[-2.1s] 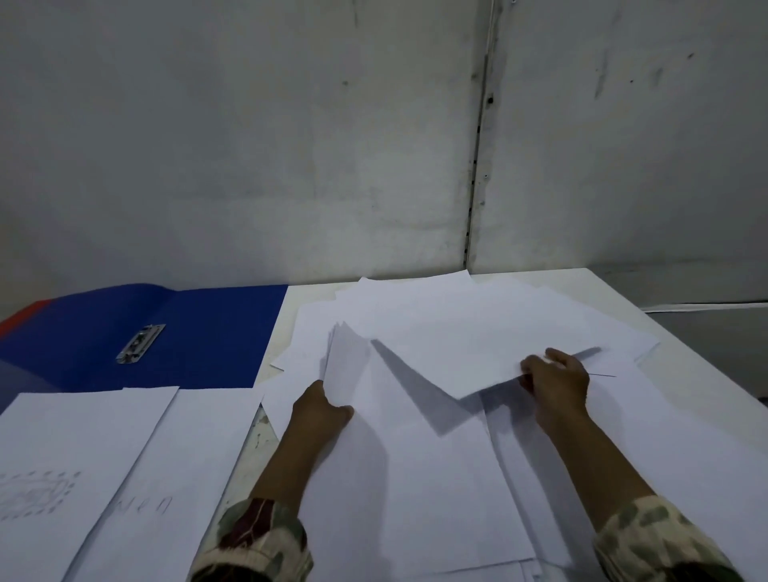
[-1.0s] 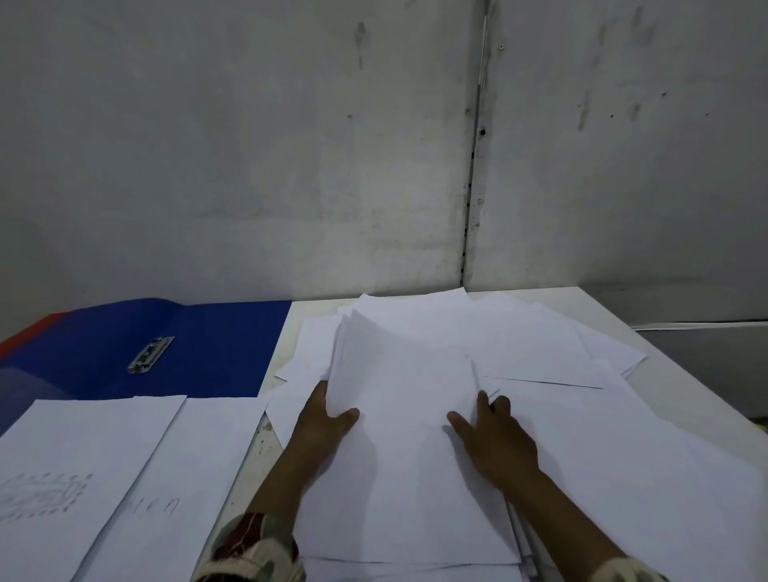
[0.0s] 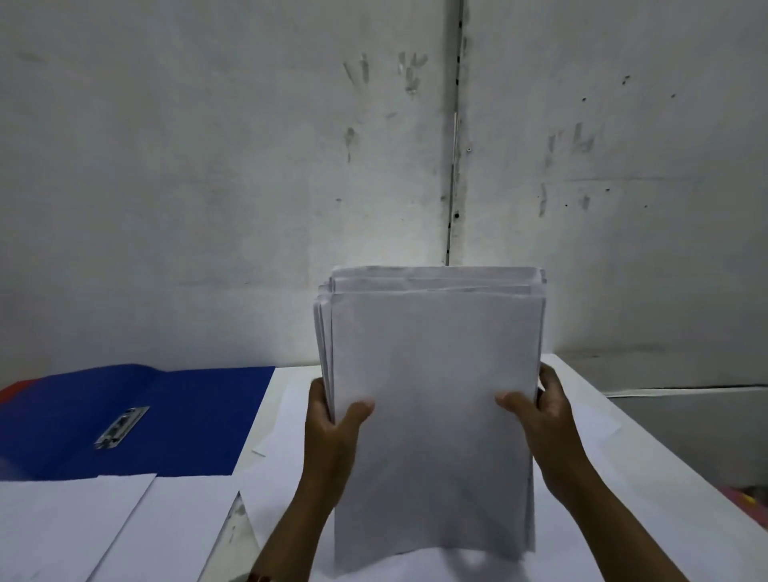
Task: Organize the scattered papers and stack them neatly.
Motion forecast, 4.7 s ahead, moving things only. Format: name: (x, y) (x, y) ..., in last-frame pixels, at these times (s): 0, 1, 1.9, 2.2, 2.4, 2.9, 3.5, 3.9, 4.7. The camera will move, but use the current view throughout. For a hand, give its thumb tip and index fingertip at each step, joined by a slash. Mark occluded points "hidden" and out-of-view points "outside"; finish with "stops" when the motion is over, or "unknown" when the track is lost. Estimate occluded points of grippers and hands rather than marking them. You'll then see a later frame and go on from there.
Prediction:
thick stack of white paper: (432, 414) (446, 416) (451, 415) (452, 420) (453, 418) (452, 420) (445, 419) (443, 418) (437, 421)
left hand: (383, 392)/(354, 372) (373, 299)/(372, 264) (368, 358)/(357, 328) (378, 330)/(373, 269) (366, 324)/(373, 286) (366, 324)/(366, 278) (373, 381)/(359, 359) (359, 394)/(357, 373) (368, 435)/(353, 418)
right hand: (497, 395)/(505, 358) (522, 330)/(530, 276) (519, 350)/(567, 295) (522, 342)/(527, 282) (526, 340)/(529, 292) (521, 342)/(543, 280) (499, 377)/(527, 344) (510, 398)/(519, 359) (499, 456)/(499, 419)

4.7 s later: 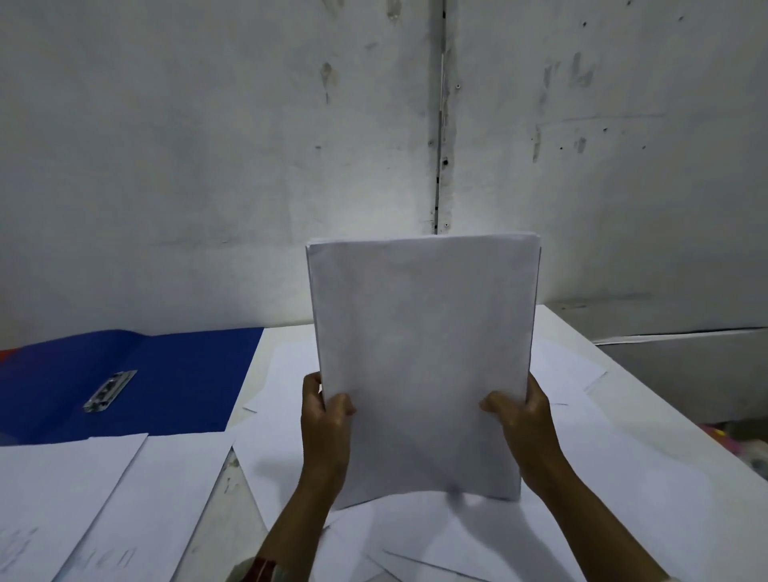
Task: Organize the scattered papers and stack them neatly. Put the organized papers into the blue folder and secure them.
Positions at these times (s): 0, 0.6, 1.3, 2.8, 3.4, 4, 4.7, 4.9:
thick stack of white paper: (425, 370) (415, 371) (390, 478) (368, 503) (367, 503) (386, 517) (384, 522) (379, 523)
white sheet labeled Dokumen: (146, 508) (146, 508) (146, 508) outside (71, 549) (314, 536) (363, 519) (361, 521)
left hand: (356, 386)/(340, 370) (355, 396)/(342, 380) (322, 458)/(307, 435) (165, 525)/(163, 515) (129, 428)/(135, 438) (341, 433)/(346, 449) (412, 436)/(419, 468) (378, 434)/(386, 444)
right hand: (486, 400)/(486, 366) (467, 394)/(472, 382) (439, 443)/(434, 433) (418, 471)/(417, 459) (416, 471)/(414, 459) (415, 474)/(411, 465) (437, 423)/(428, 445) (421, 479)/(412, 475)

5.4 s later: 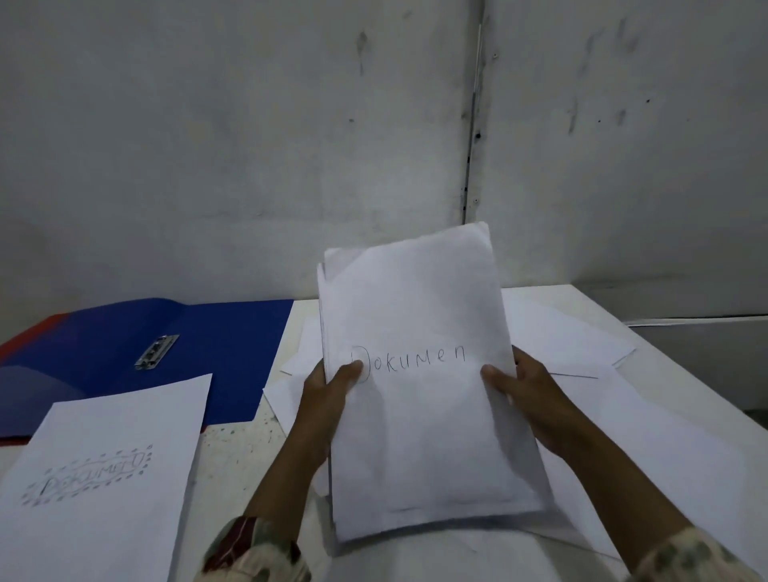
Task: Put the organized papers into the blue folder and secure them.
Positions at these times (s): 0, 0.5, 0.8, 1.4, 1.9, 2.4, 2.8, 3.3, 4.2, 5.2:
thick stack of white paper: (422, 384) (444, 340) (445, 344) (446, 341) (441, 342) (340, 400) (179, 440) outside outside (157, 384)
white sheet labeled Dokumen: (422, 374) (445, 340) (445, 343) (446, 341) (441, 342) (341, 394) (187, 432) (19, 471) outside outside
left hand: (356, 356)/(348, 353) (363, 347)/(354, 322) (362, 343)/(351, 314) (365, 349)/(359, 324) (364, 358)/(359, 342) (265, 393)/(267, 396) (121, 415)/(110, 403) outside outside (364, 450)/(348, 405)
right hand: (480, 360)/(478, 349) (498, 344)/(513, 312) (512, 349)/(519, 314) (512, 353)/(508, 321) (501, 371)/(497, 355) (417, 390)/(409, 374) (278, 415)/(273, 402) (105, 447)/(125, 424) (11, 484)/(48, 471) (393, 420)/(392, 411)

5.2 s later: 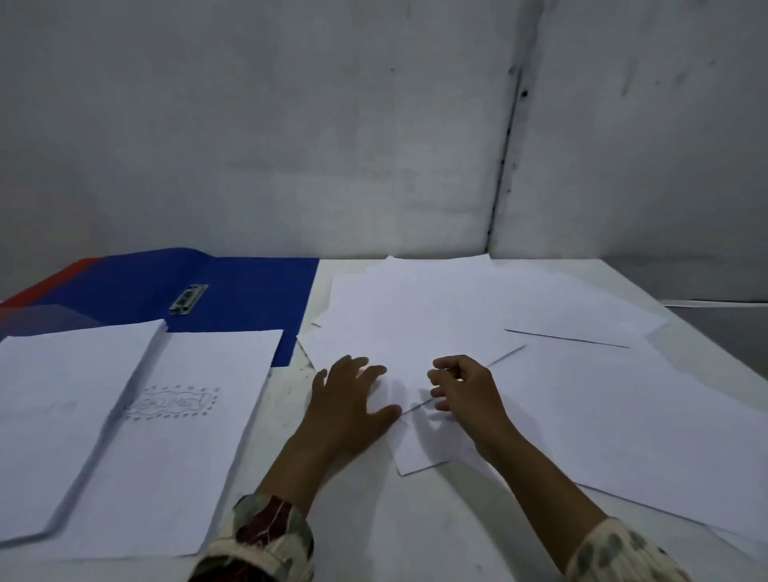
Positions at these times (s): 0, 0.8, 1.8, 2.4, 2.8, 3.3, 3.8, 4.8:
loose bundle of white paper: (402, 346) (405, 346) (456, 385) (454, 371) (478, 384) (500, 389) (481, 394) (427, 385)
blank white sheet: (624, 426) (624, 426) (587, 429) (555, 403) (562, 419) (586, 460) hidden hidden
blank white sheets: (564, 310) (564, 310) (564, 310) (564, 310) (564, 310) (564, 310) (564, 310) (549, 295)
left hand: (400, 399)/(383, 358) (402, 428)/(410, 409) (486, 371)/(491, 385) (508, 357)/(510, 371) (555, 383)/(552, 399) (464, 347)/(444, 328) (428, 354)/(410, 344) (369, 347)/(353, 336)
right hand: (432, 372)/(431, 363) (516, 386)/(509, 375) (570, 379)/(593, 339) (595, 364)/(597, 374) (581, 340)/(568, 349) (564, 383)/(558, 372) (531, 362)/(527, 353) (497, 329)/(512, 309)

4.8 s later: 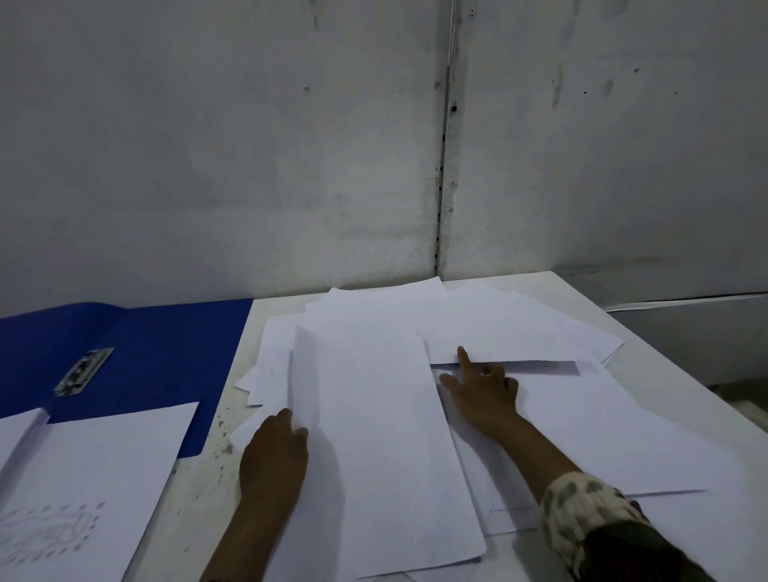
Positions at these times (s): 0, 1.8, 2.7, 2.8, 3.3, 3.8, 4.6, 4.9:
loose bundle of white paper: (372, 450) (372, 469) (364, 515) (364, 516) (375, 496) (388, 469) (333, 470) (313, 457)
blank white sheets: (498, 330) (557, 344) (433, 454) (433, 455) (452, 479) (406, 499) hidden hidden
blank white sheet: hidden hidden hidden hidden hidden hidden (462, 455) (449, 428)
left hand: (298, 418)/(281, 403) (298, 429)/(284, 417) (306, 413)/(294, 418) (323, 413)/(296, 418) (321, 427)/(292, 414) (338, 435)/(306, 415) (269, 447)/(240, 421) (245, 439)/(222, 412)
right hand: (447, 373)/(462, 345) (634, 353)/(620, 346) (518, 417)/(516, 394) (508, 422)/(500, 398) (509, 438)/(504, 392) (441, 453)/(450, 394) (429, 425)/(445, 399) (490, 388)/(491, 394)

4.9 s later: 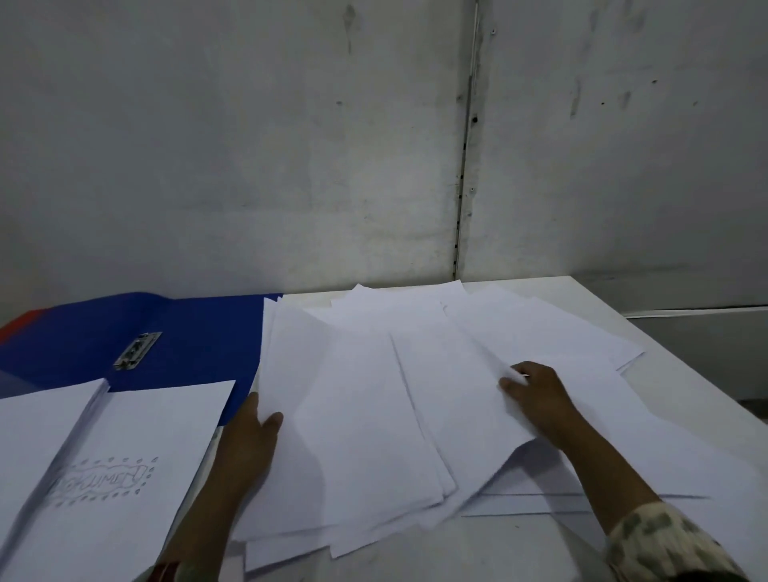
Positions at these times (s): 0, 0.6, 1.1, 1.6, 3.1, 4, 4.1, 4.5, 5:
loose bundle of white paper: (336, 432) (340, 435) (368, 431) (370, 436) (363, 440) (391, 447) (392, 449) (394, 448) (332, 449)
blank white sheet: (462, 414) (460, 389) (371, 419) hidden hidden hidden hidden hidden hidden
blank white sheet: (600, 426) (600, 426) (600, 426) (526, 421) (526, 386) (405, 445) hidden hidden hidden
blank white sheet: hidden hidden hidden hidden (510, 433) (510, 433) (510, 433) (519, 429) (529, 377)
left hand: (278, 411)/(258, 388) (291, 413)/(275, 398) (324, 408)/(300, 404) (320, 418)/(299, 402) (308, 414)/(292, 391) (342, 418)/(324, 396) (344, 417)/(326, 394) (343, 414)/(316, 382) (278, 414)/(264, 387)
right hand: (502, 378)/(502, 383) (529, 384)/(536, 376) (439, 403)/(443, 417) (476, 388)/(504, 344) (586, 364)/(589, 377) (466, 393)/(478, 383) (487, 388)/(525, 371) (517, 402)/(522, 406) (589, 393)/(585, 398)

